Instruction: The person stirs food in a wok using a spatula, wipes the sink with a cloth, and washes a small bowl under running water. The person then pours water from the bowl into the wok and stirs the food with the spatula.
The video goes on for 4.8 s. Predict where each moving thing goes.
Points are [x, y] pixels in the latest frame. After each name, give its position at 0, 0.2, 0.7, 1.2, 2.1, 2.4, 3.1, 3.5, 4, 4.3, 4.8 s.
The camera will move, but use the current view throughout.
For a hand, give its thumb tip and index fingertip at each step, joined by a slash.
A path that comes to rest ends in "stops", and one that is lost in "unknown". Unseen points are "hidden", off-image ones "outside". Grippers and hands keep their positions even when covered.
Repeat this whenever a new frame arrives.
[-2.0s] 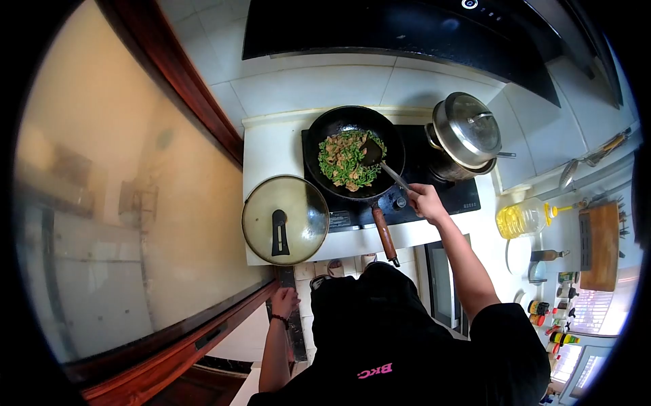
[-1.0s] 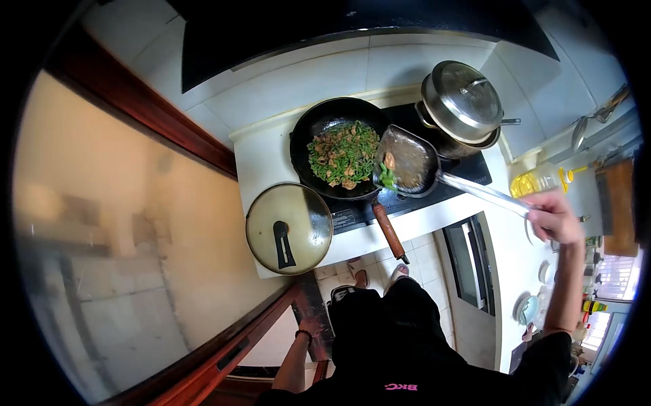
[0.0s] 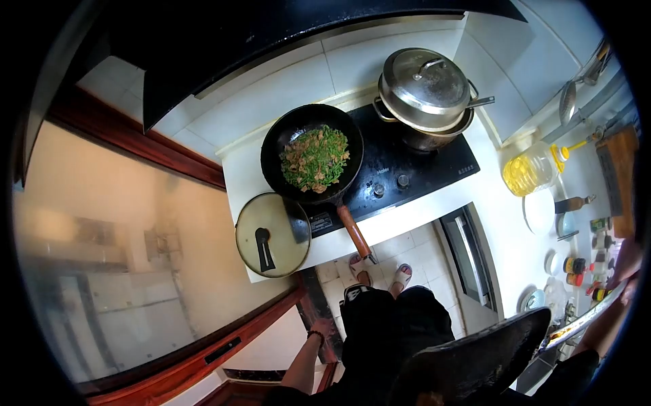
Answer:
metal spatula: [534, 345] [536, 343] [448, 202] [333, 152] [351, 171] [352, 168] [328, 154] [352, 181] [310, 158] [316, 146] [338, 177]
left hand: [330, 316]/[333, 319] [332, 317]/[334, 320] [329, 315]/[331, 320] [310, 314]/[313, 316] [350, 228]/[354, 229] [349, 221]/[353, 232] [342, 223]/[347, 226] [315, 231]/[321, 232] [271, 251]/[252, 246] [273, 253]/[256, 247] [273, 250]/[257, 247]
right hand: [608, 294]/[598, 284] [605, 293]/[594, 284] [562, 219]/[550, 218] [375, 166]/[358, 155] [381, 197]/[370, 168] [379, 185]/[365, 170] [350, 167]/[339, 157] [373, 187]/[359, 178] [327, 175]/[321, 165] [321, 159]/[313, 147] [361, 186]/[347, 180]

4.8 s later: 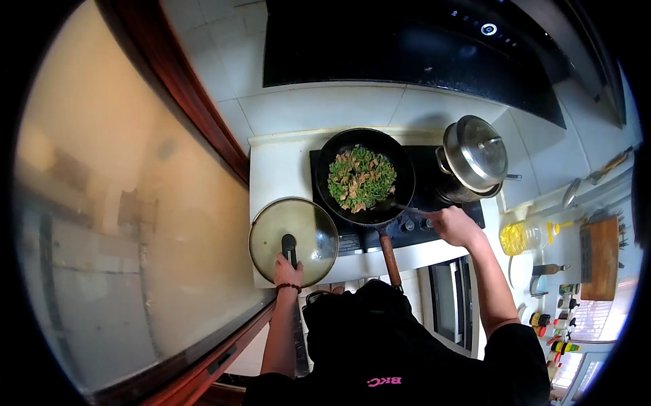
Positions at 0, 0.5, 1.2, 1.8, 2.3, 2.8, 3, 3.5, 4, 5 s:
metal spatula: [409, 209] [381, 198] [400, 188] [395, 194] [449, 230] [507, 300] [509, 295] stops
small white bowl: hidden hidden hidden hidden [524, 313] [524, 313] [524, 313] [524, 313] [527, 310] [508, 374]
left hand: [300, 260]/[281, 253] [300, 260]/[283, 253] [301, 262]/[279, 250] [302, 264]/[281, 251] [359, 293]/[354, 289] [444, 316]/[444, 312] [463, 318]/[461, 317] [479, 319]/[475, 319] [513, 317]/[510, 315] [522, 370]/[518, 371]
right hand: [435, 223]/[422, 214] [416, 214]/[404, 202] [423, 209]/[417, 199] [421, 214]/[413, 203] [470, 274]/[477, 255] [502, 321]/[507, 319] [505, 316]/[509, 314] [513, 315]/[519, 314] [529, 315]/[543, 308] [535, 363]/[528, 361]

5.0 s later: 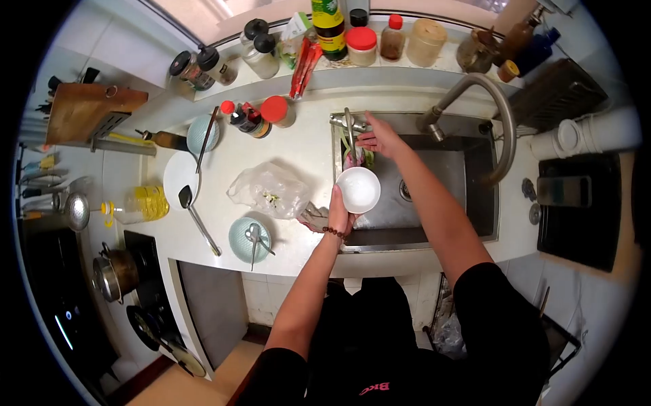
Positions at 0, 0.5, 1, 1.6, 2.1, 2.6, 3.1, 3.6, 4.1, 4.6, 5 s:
small white bowl: [358, 190] [353, 178] [352, 174] [351, 174] [366, 202] [354, 179] stops
left hand: [334, 182]/[350, 177] [322, 169]/[341, 164] [320, 166]/[339, 161] [324, 168]/[336, 163] [352, 203]/[359, 185] [334, 174]/[338, 171] [330, 169]/[339, 168] stops
right hand: [366, 110]/[365, 120] [355, 132]/[360, 121] [353, 139]/[359, 118] stops

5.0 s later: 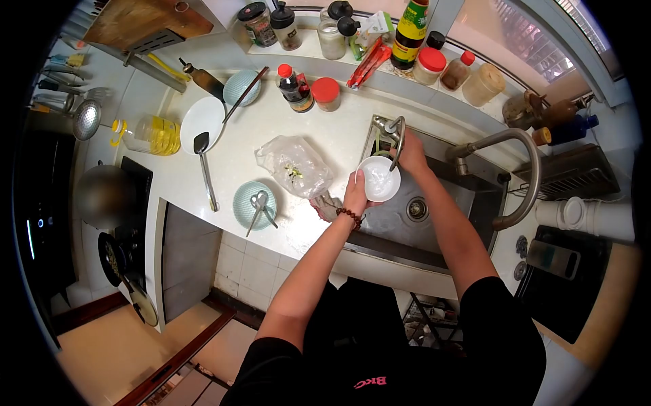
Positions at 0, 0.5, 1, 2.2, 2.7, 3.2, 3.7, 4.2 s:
small white bowl: [378, 179] [377, 182] [258, 244] [98, 270] [105, 255] [91, 271] [84, 276] [86, 263]
left hand: [359, 166]/[366, 168] [361, 175]/[361, 172] [232, 243]/[248, 232] [97, 272]/[101, 269] [103, 255]/[102, 253] [94, 274]/[90, 269] [87, 278]/[83, 272] [84, 262]/[88, 256]
right hand: [392, 145]/[400, 131] [399, 136]/[402, 129] [403, 217]/[405, 228] [200, 261]/[204, 263] [206, 298]/[210, 300] [195, 284]/[201, 286] [188, 279]/[192, 280] [195, 292]/[200, 294]

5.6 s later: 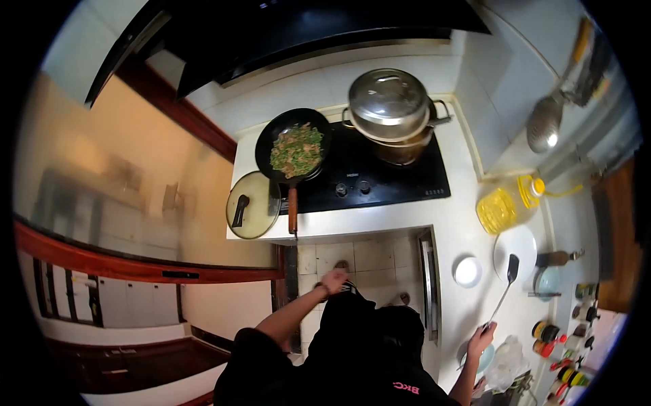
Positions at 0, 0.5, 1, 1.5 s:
metal spatula: [503, 292] [310, 155] [287, 149] [273, 133]
glass lid with black handle: [252, 205] [249, 204] [248, 207] [236, 202]
left hand: [347, 274]/[347, 273] [243, 215]/[226, 211] [239, 216]/[233, 213] [224, 215]/[220, 211]
right hand: [483, 324]/[489, 320] [339, 180]/[325, 163] [301, 152]/[296, 148] [285, 137]/[286, 136]

